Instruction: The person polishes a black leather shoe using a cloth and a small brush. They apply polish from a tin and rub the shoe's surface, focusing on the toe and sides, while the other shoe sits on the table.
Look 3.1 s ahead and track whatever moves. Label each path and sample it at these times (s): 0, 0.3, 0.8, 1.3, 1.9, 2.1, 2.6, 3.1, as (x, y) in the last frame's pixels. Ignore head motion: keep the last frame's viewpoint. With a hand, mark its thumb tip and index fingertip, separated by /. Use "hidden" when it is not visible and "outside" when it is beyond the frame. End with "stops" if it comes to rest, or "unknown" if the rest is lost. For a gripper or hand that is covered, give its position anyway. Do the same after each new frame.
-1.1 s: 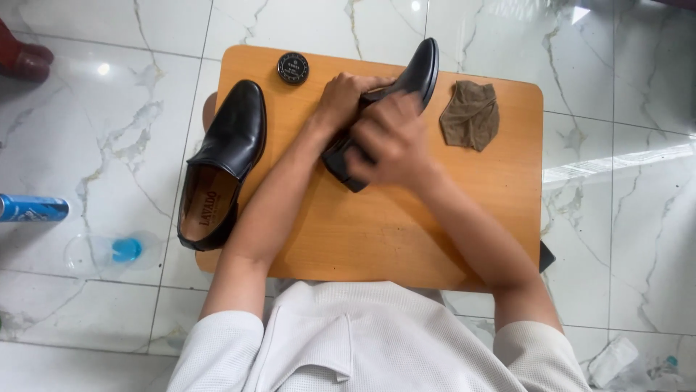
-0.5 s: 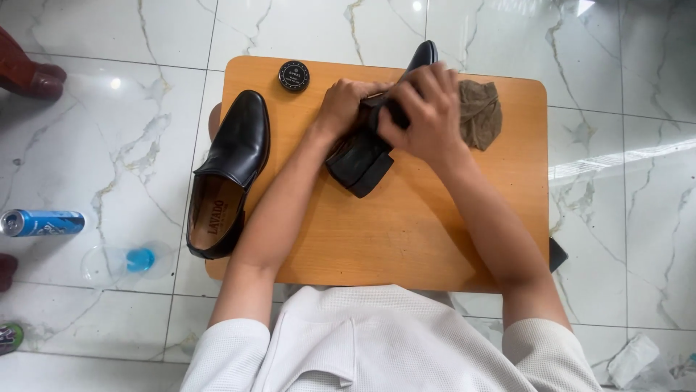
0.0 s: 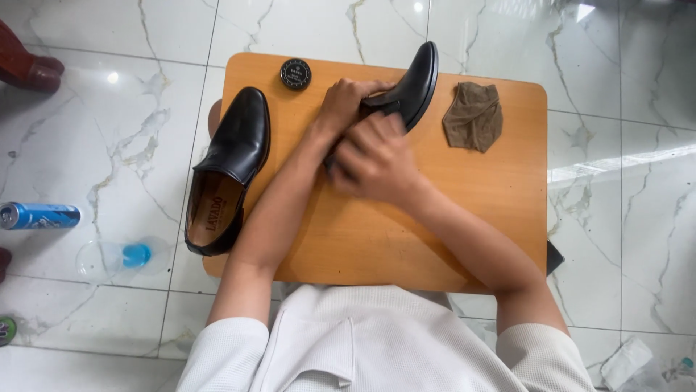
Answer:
small black shoe brush: (355, 163) (387, 130) (344, 182) (371, 147) (416, 98) (369, 148) (383, 136) (392, 132)
right hand: (329, 158)/(346, 154) (359, 127)/(374, 119) (323, 192)/(331, 182) (351, 150)/(361, 139) (402, 84)/(407, 79) (348, 157)/(352, 144) (362, 138)/(365, 127) (363, 129)/(381, 124)

